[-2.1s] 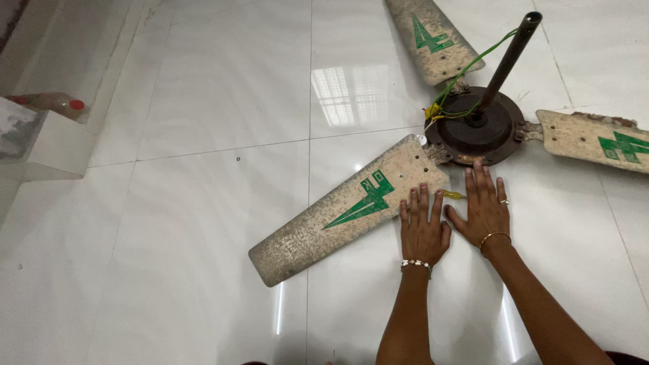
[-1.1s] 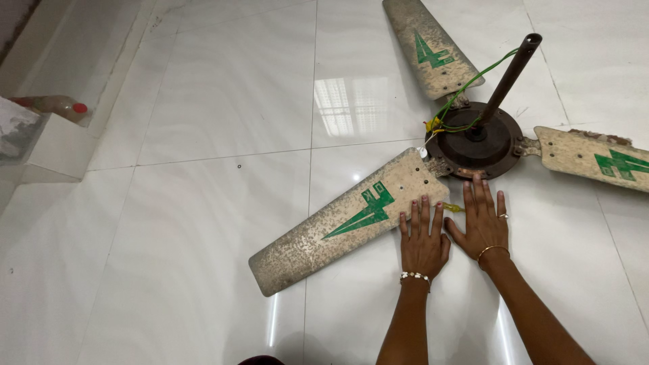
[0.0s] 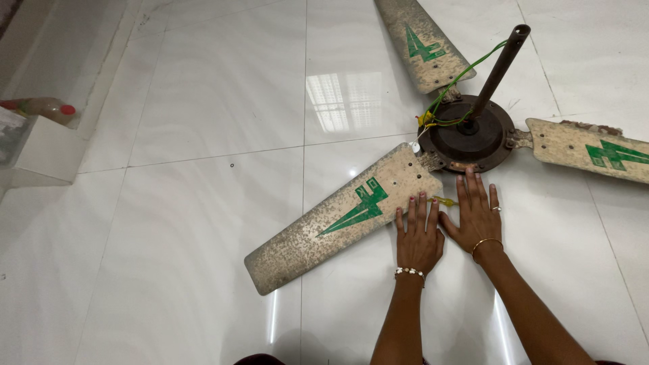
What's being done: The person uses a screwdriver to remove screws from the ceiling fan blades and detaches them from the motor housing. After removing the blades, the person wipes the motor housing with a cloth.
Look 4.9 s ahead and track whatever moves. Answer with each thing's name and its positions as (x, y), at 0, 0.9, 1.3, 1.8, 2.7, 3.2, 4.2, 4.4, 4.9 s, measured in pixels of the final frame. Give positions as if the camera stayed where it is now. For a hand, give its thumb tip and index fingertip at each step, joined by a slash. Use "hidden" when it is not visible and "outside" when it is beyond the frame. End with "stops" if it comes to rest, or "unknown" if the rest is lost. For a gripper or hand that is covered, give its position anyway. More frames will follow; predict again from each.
left hand: (436, 229)/(433, 199) (444, 236)/(425, 203) (443, 231)/(416, 200) (438, 225)/(419, 201) (441, 228)/(420, 202) (443, 228)/(423, 204) (442, 227)/(422, 203) (442, 228)/(421, 202) (443, 226)/(425, 207)
right hand: (442, 214)/(462, 176) (438, 214)/(459, 176) (440, 214)/(459, 178) (440, 216)/(459, 178) (456, 183)/(466, 162) (431, 152)/(436, 150) (490, 212)/(491, 211) (476, 209)/(479, 205) (435, 190)/(431, 192)

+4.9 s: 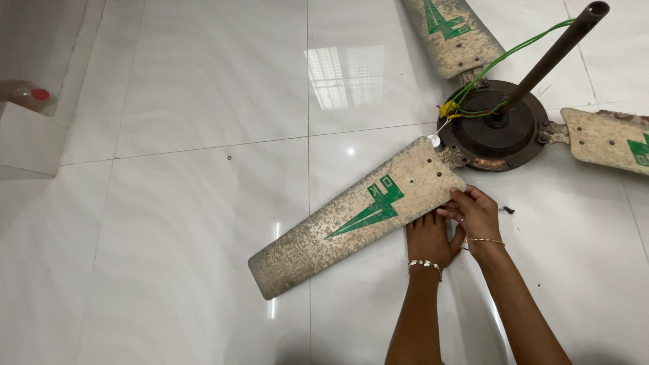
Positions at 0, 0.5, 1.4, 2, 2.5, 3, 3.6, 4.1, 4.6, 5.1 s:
dusty fan blade with green logo: (357, 216) (315, 237) (283, 258) stops
left hand: (461, 227)/(441, 205) (462, 225)/(440, 189) stops
right hand: (454, 189)/(448, 190) (437, 201)/(428, 188) (397, 211)/(397, 197) (462, 119)/(522, 102) (452, 121)/(522, 96) (456, 132)/(509, 101) (463, 152)/(496, 108) (461, 151)/(517, 109) (457, 145)/(512, 121) (466, 161)/(507, 114)

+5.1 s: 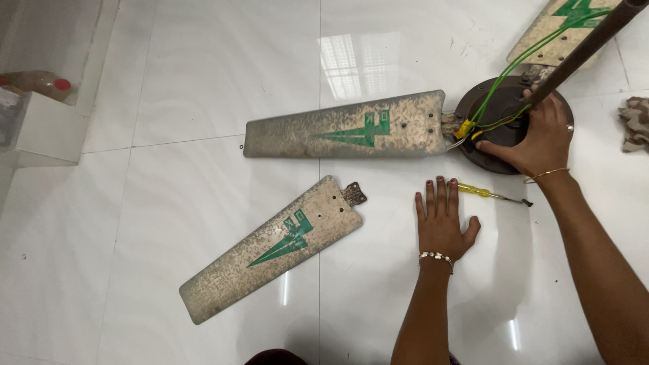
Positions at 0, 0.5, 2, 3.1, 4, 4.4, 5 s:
yellow screwdriver: (484, 193) (484, 193) (484, 193) (484, 193) (470, 192) (499, 188) (511, 124)
green wires with white capacitor: (465, 128) (465, 128) (465, 128) (551, 148) (551, 133) stops
right hand: (480, 149)/(527, 97) (473, 141)/(532, 106) (517, 147)/(546, 131) (559, 159)/(554, 151) (478, 204)/(480, 193) (500, 199)/(506, 176) (499, 132)/(509, 125)

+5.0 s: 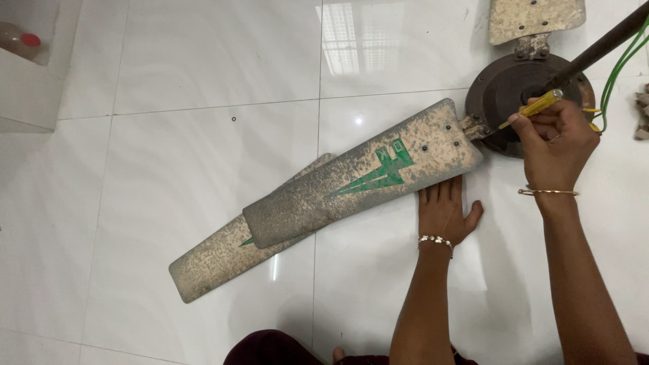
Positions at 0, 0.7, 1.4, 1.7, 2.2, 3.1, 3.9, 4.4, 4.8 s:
yellow screwdriver: (529, 109) (525, 108) (519, 109) (514, 112) (514, 110) (515, 110) (504, 94) (505, 101) (501, 100)
right hand: (517, 117)/(529, 110) (514, 115)/(523, 105) (514, 113)/(549, 71) (516, 107)/(524, 89) (527, 106)/(530, 88) (518, 111)/(534, 98) (513, 89)/(523, 78) (509, 97)/(524, 83) (500, 96)/(515, 81)

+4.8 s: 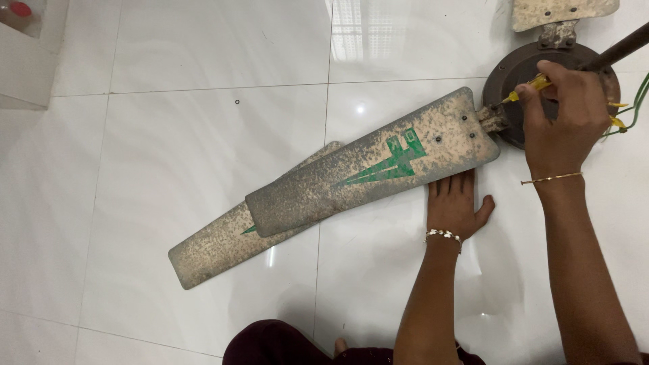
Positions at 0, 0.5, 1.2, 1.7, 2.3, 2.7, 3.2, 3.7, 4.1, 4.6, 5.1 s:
yellow screwdriver: (523, 90) (522, 89) (524, 85) (525, 87) (528, 86) (525, 86) (525, 87) (522, 91) (525, 92) (524, 180) (510, 189)
right hand: (523, 85)/(542, 69) (529, 87)/(541, 72) (547, 79)/(547, 64) (535, 85)/(549, 75) (546, 83)/(549, 71) (549, 87)/(546, 70) (540, 85)/(545, 74) (540, 93)/(544, 79) (548, 93)/(551, 79) (517, 175)/(519, 168) (518, 151)/(517, 145)

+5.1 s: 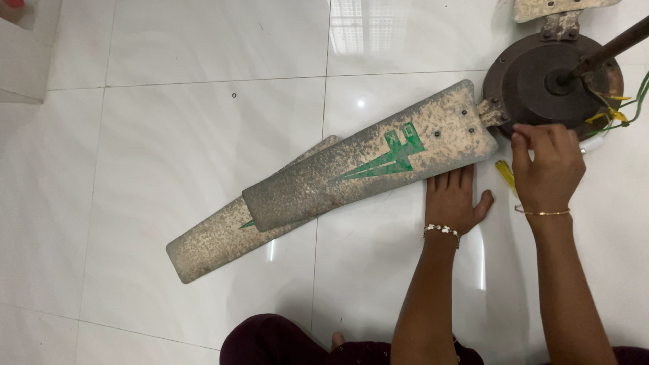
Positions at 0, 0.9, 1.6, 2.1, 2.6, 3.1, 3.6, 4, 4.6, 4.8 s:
right hand: (519, 144)/(518, 138) (505, 125)/(505, 119) (505, 127)/(505, 121) (503, 127)/(503, 119) (499, 125)/(502, 121) (503, 124)/(506, 119) stops

